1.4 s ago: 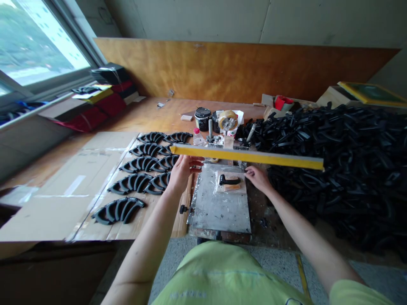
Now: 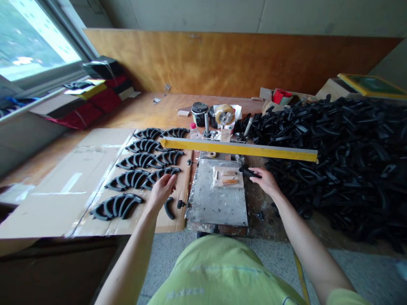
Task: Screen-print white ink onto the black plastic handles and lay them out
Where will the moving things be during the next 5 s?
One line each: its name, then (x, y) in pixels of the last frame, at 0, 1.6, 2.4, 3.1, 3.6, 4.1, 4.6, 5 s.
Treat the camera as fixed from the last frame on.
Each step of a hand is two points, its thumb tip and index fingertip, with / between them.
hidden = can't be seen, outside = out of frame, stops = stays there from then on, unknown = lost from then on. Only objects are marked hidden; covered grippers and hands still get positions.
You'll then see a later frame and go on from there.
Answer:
yellow-edged screen printing frame: (234, 149) (235, 157) (236, 152) (231, 160) (232, 163) (225, 177) (221, 191) (222, 192)
small wooden squeegee: (225, 135) (225, 135) (225, 135) (225, 135) (225, 135) (225, 135) (220, 156) (221, 170)
black plastic handle: (251, 173) (222, 176) (222, 175) (224, 176) (225, 176) hidden hidden hidden
left hand: (177, 176)/(176, 182) (185, 147)/(192, 147) (186, 146)/(192, 146) (186, 150)/(192, 150) (186, 154)/(193, 152) (184, 162)/(193, 164) (197, 188)/(194, 181) (196, 188)/(195, 182)
right hand: (251, 178)/(248, 169) (225, 181)/(224, 170) (222, 180)/(218, 176) unknown

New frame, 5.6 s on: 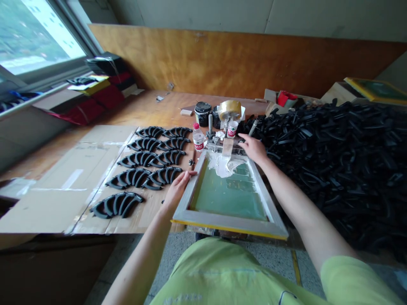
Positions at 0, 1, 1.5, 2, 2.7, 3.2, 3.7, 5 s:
yellow-edged screen printing frame: (226, 188) (237, 153) (237, 153) (227, 186) (223, 193) (224, 193) (241, 153) (237, 151)
small wooden squeegee: (227, 147) (227, 147) (227, 147) (227, 147) (223, 178) (226, 173) (228, 137) (228, 137)
black plastic handle: hidden (156, 211) (164, 207) stops
black plastic handle: hidden (256, 182) (233, 178) hidden hidden hidden (157, 209) (157, 209)
left hand: (192, 174)/(196, 173) (162, 207)/(164, 218) (175, 169)/(180, 171) (187, 171)/(196, 173) (197, 192)/(195, 185) (197, 191)/(195, 184) (182, 144)/(197, 145) (181, 165)/(184, 169)
right hand: (242, 146)/(240, 138) (262, 183)/(255, 181) (239, 180)/(234, 176) (257, 165)/(252, 159) (231, 180)/(226, 182) (226, 177)/(222, 176) (246, 165)/(246, 164) (231, 182)/(224, 181)

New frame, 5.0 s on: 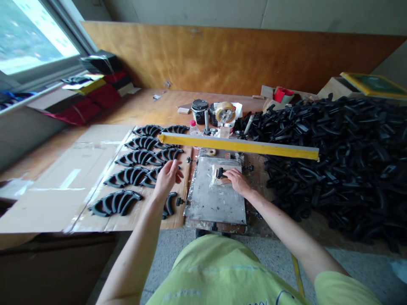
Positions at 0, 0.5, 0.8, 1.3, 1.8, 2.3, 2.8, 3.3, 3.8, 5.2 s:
yellow-edged screen printing frame: (234, 147) (224, 181) (221, 188) (220, 188) (221, 189) (232, 150) (230, 146) (230, 146) (230, 146) (220, 189)
small wooden squeegee: (225, 132) (225, 132) (222, 153) (222, 170) (224, 132) stops
black plastic handle: (225, 174) hidden hidden hidden hidden (226, 173) (153, 207) (148, 210) stops
black plastic handle: hidden hidden hidden hidden hidden hidden hidden (276, 176) (224, 175) hidden
left hand: (177, 161)/(181, 165) (183, 168)/(192, 169) (195, 189)/(193, 182) (194, 189)/(193, 183) (189, 181)/(192, 177) (180, 145)/(192, 146) (164, 206)/(172, 210) (152, 208)/(158, 224) (173, 176)/(176, 182) (192, 185)/(194, 180)
right hand: (228, 178)/(221, 177) (253, 164)/(247, 161) (223, 157)/(221, 151) (227, 174)/(222, 175) (226, 150)/(223, 139) (236, 173)/(235, 168) (255, 180)/(247, 179) (275, 179)/(274, 173) (224, 178)/(221, 175) (241, 148)/(239, 140)

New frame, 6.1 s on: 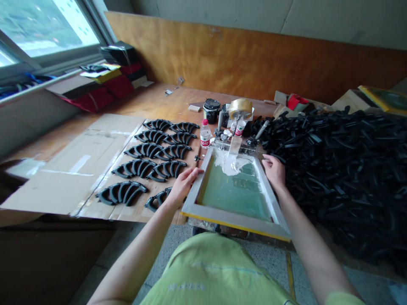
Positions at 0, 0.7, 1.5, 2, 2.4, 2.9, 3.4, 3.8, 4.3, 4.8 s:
yellow-edged screen printing frame: (234, 188) (228, 190) (229, 192) (250, 157) (246, 146) stops
small wooden squeegee: (235, 146) (231, 168) (233, 156) (237, 135) stops
black plastic handle: (177, 195) (177, 195) (177, 195) (177, 195) (177, 195) (177, 195) (177, 195) (177, 195) (174, 189) (181, 182)
black plastic handle: (170, 197) (170, 197) (170, 197) (170, 197) (170, 197) (170, 197) (170, 197) (170, 197) (166, 190) (174, 183)
black plastic handle: (162, 199) (162, 199) (162, 199) (162, 199) (162, 199) (162, 199) (162, 199) (162, 199) (162, 199) (168, 187)
black plastic handle: (151, 204) (151, 204) (151, 204) (151, 204) (151, 204) (151, 204) (151, 204) (151, 204) (147, 200) (152, 193)
black plastic handle: hidden hidden hidden (234, 176) (182, 194) (146, 211) (147, 207) (146, 208) stops
left hand: (200, 171)/(204, 173) (203, 186)/(201, 179) (202, 182)/(201, 176) (200, 143)/(206, 143) (183, 192)/(189, 198) (150, 207)/(158, 219) (151, 205)/(155, 217) (149, 209)/(150, 215) (163, 204)/(164, 198) (169, 195)/(170, 189)
right hand: (259, 158)/(258, 150) (235, 171)/(232, 171) (232, 161)/(230, 152) (243, 176)/(242, 172) (248, 178)/(244, 176) unknown

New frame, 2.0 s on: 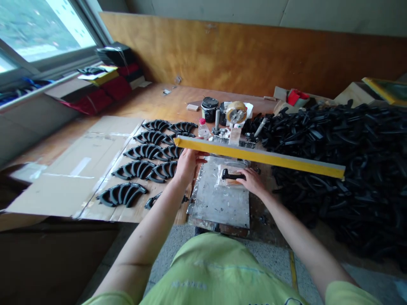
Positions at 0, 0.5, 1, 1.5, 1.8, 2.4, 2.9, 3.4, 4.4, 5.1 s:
yellow-edged screen printing frame: (248, 156) (245, 145) stops
black plastic handle: (174, 196) (174, 196) (174, 196) (174, 196) (174, 196) (170, 190) (178, 182) (178, 183) stops
black plastic handle: (167, 198) (167, 198) (167, 198) (167, 198) (167, 198) (162, 191) (171, 183) stops
black plastic handle: (161, 200) (161, 200) (161, 200) (161, 200) (161, 200) (161, 200) (167, 188) (168, 193) (163, 192) (164, 191)
black plastic handle: (151, 203) (151, 203) (151, 203) (151, 203) (151, 203) (146, 202) (151, 195) (153, 196) stops
black plastic handle: (233, 175) (180, 194) (146, 212) (147, 209) (146, 210) (142, 210) (143, 209) (144, 208) (146, 199) (146, 199)
left hand: (195, 144)/(202, 143) (181, 193)/(187, 199) (149, 208)/(157, 220) (150, 206)/(155, 218) (148, 211)/(150, 216) (162, 205)/(164, 199) (168, 196)/(169, 190) (163, 202)/(163, 198) (148, 203)/(151, 201) (149, 204)/(151, 201)

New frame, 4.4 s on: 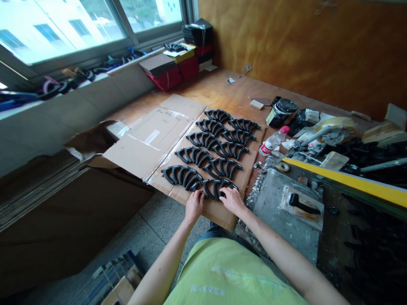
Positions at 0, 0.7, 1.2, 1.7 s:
left hand: (202, 194)/(203, 192) (204, 195)/(205, 192) (150, 183)/(148, 183) (122, 152)/(118, 151)
right hand: (221, 197)/(220, 192) (221, 197)/(220, 191) (221, 218)/(216, 216) (217, 216)/(205, 210)

